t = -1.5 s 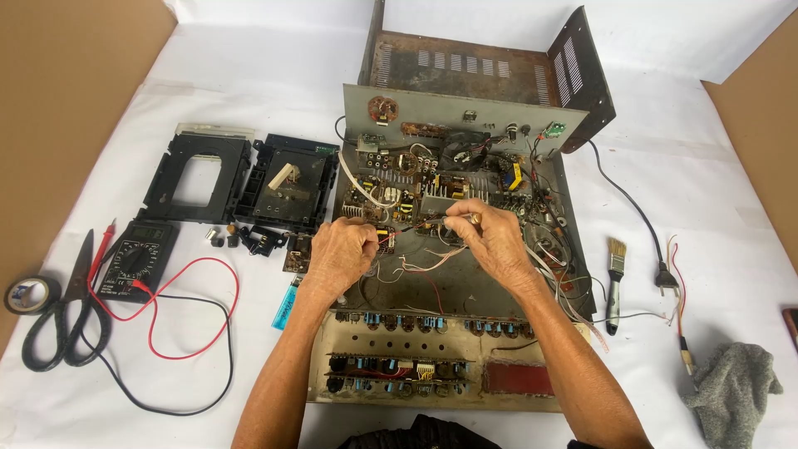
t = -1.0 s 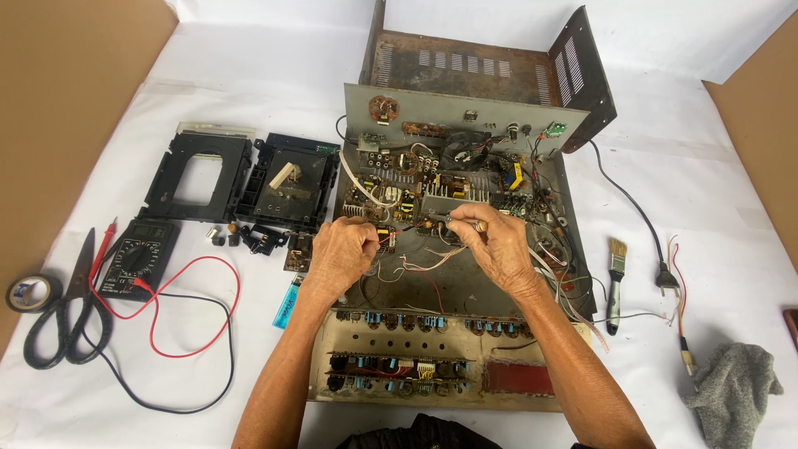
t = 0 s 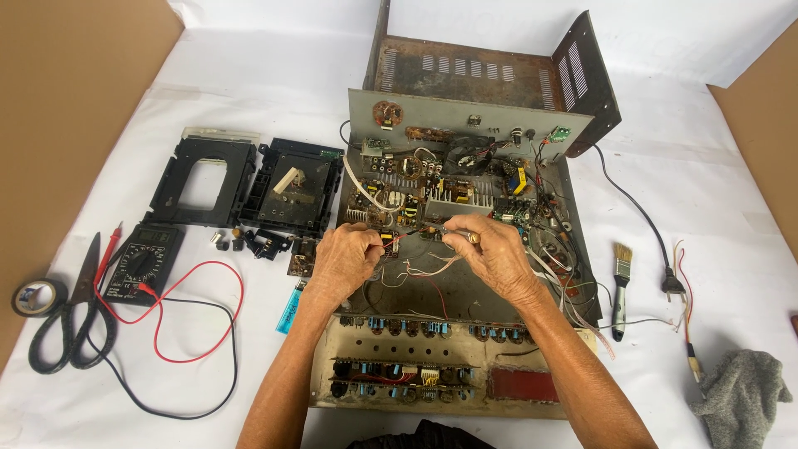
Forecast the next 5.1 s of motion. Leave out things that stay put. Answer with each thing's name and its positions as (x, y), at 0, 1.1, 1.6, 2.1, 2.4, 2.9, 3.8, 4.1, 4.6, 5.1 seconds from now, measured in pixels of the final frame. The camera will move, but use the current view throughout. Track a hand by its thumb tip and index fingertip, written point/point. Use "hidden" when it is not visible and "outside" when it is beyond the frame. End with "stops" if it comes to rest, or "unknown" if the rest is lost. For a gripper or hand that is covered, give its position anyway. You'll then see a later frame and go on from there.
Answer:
small screwdriver with gold-coloured cap: (460, 233) (465, 233) (479, 228) (475, 229) (476, 229) (468, 235) (459, 242) (465, 237) (463, 238) (473, 232)
left hand: (377, 249)/(375, 253) (406, 275)/(396, 252) outside/(386, 366) outside/(384, 383) (399, 272)/(399, 244) (393, 263)/(389, 244) (403, 270)/(388, 240) stops
right hand: (445, 235)/(448, 222) (453, 235)/(457, 223) (463, 225)/(468, 220) (461, 228)/(465, 220) (458, 228)/(461, 218) (449, 236)/(450, 222) (445, 243)/(445, 231) (450, 240)/(452, 225) (449, 238)/(449, 227) (460, 232)/(465, 223)

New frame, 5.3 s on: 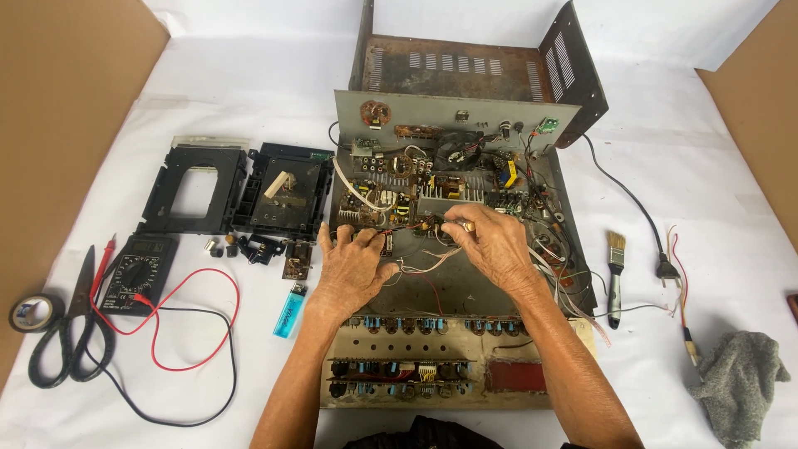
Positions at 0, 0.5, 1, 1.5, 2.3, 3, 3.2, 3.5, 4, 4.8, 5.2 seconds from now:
right hand: (446, 224)/(449, 216) (435, 230)/(434, 218) (432, 236)/(430, 221) (431, 238)/(430, 225) (434, 232)/(434, 219) (438, 230)/(438, 217) (437, 231)/(438, 218) (441, 229)/(442, 217) (441, 229)/(444, 217) (444, 227)/(447, 216) (451, 224)/(456, 214)

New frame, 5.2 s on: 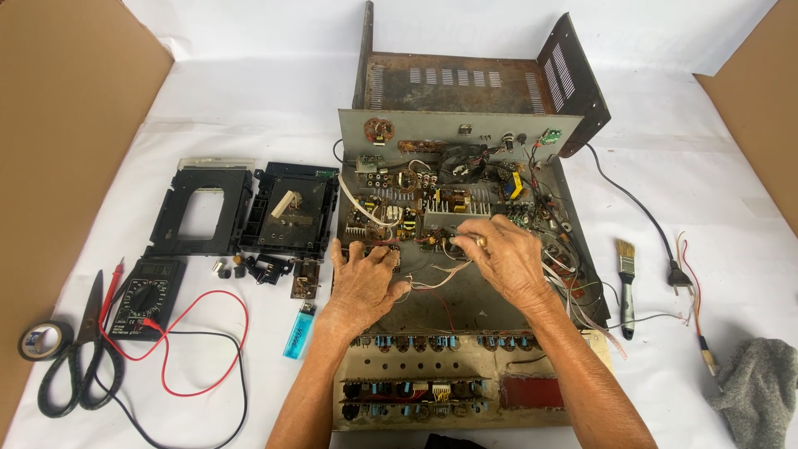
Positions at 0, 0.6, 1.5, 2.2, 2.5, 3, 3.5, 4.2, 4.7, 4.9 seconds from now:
small screwdriver with gold-coloured cap: (471, 238) (459, 251) (462, 248) (457, 247) (455, 247) (454, 246) (458, 242) (472, 242) stops
left hand: (404, 286)/(393, 258) (407, 286)/(392, 261) (408, 282)/(394, 257) (388, 262)/(387, 236) (378, 269)/(383, 245) (382, 281)/(391, 256) (396, 278)/(402, 256) (414, 272)/(412, 248) stops
right hand: (457, 239)/(461, 229) (447, 252)/(447, 241) (447, 249)/(447, 237) (444, 254)/(444, 238) (442, 253)/(443, 236) (443, 251)/(445, 236) (447, 246)/(450, 234) (455, 239)/(463, 238) stops

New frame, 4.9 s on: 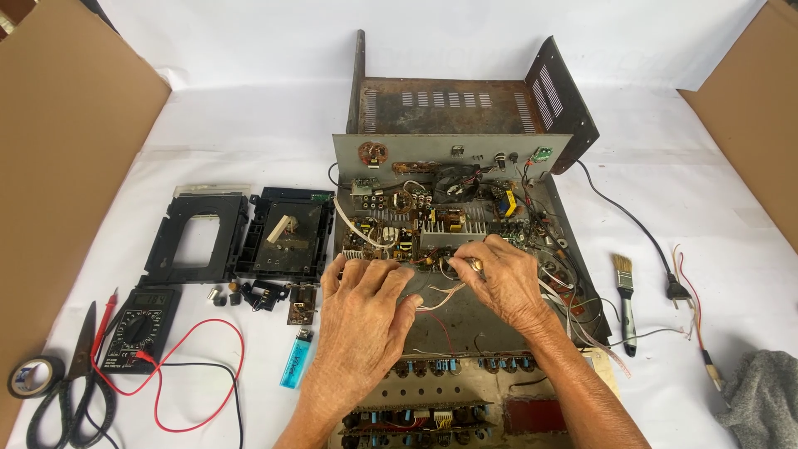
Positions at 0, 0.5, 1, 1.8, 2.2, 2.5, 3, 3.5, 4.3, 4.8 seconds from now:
small screwdriver with gold-coloured cap: (470, 262) (488, 254) (495, 246) (491, 249) (491, 249) (490, 248) (487, 249) (504, 285) (511, 308) (540, 315)
left hand: (415, 297)/(412, 275) (417, 300)/(412, 278) (421, 308)/(415, 288) (422, 316)/(418, 294) (420, 315)/(417, 292) (424, 316)/(420, 295) (425, 318)/(420, 295) (429, 319)/(423, 297) (441, 304)/(438, 293) (433, 303)/(443, 281)
right hand: (452, 259)/(460, 257) (469, 243)/(478, 248) (476, 239)/(486, 241) (472, 244)/(481, 246) (473, 244)/(483, 244) (472, 244)/(482, 245) (469, 246)/(480, 246) (486, 279)/(486, 276) (490, 308)/(492, 296) (517, 311)/(515, 300)

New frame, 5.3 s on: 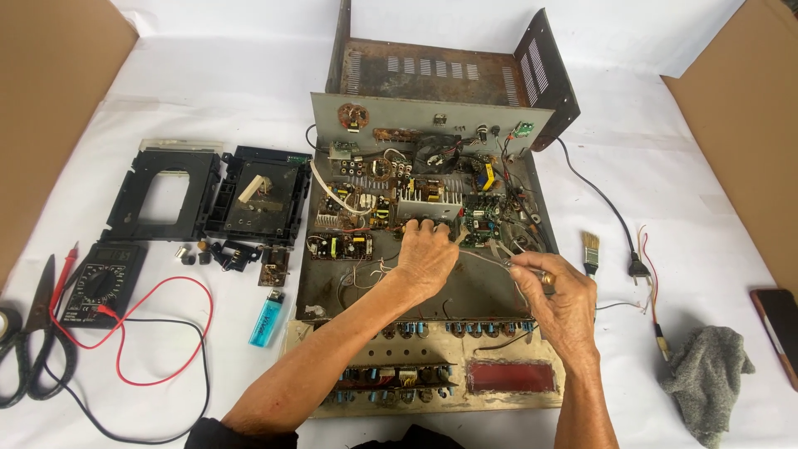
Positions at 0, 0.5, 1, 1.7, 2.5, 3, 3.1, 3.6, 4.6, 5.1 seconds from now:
small screwdriver with gold-coloured cap: (537, 273) (531, 253) (515, 252) (500, 248) (508, 241) (499, 240) (500, 241) (517, 240) (505, 246) (503, 246)
beige ribbon cable: (460, 238) (460, 230) (460, 214) (452, 218) (440, 226) (442, 224) (444, 224) (450, 221) (461, 218) (458, 216)
left hand: (436, 267)/(442, 256) (446, 243)/(447, 245) (449, 225)/(452, 227) (442, 232)/(444, 231) (417, 237)/(423, 234) (418, 242)/(421, 236) (423, 238)/(428, 231) (450, 232)/(458, 221) (442, 218)/(446, 205) (439, 217)/(443, 202)
right hand: (515, 267)/(516, 260) (511, 244)/(514, 236) (495, 245)/(498, 237) (484, 247)/(487, 235) (491, 237)/(494, 228) (484, 239)/(486, 228) (483, 240)/(487, 229) (498, 232)/(500, 227) (489, 239)/(490, 233) (487, 241)/(489, 232)

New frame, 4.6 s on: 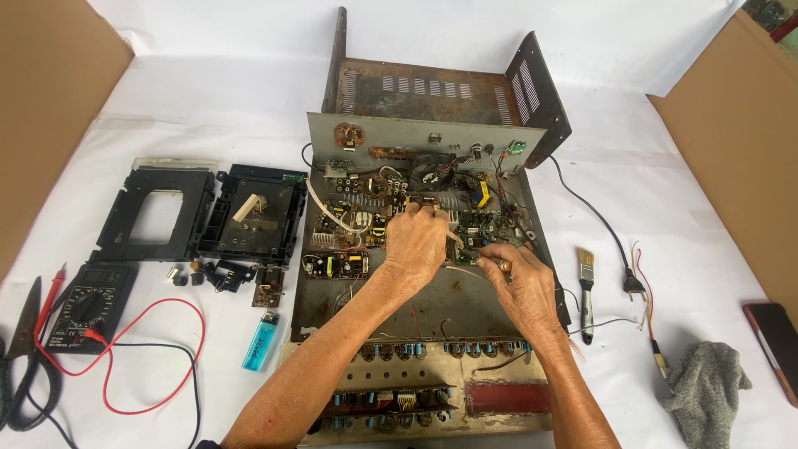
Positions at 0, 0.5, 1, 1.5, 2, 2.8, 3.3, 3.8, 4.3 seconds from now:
beige ribbon cable: (454, 237) (450, 235) (445, 238) (440, 245) (434, 257) (441, 267) (437, 264) (428, 267) (428, 267)
left hand: (435, 234)/(439, 221) (431, 234)/(435, 219) (428, 241)/(431, 227) (424, 254)/(428, 240) (413, 271)/(419, 251) (413, 293)/(418, 284) (421, 295)/(414, 286) (427, 289)/(427, 270) (397, 298)/(396, 281)

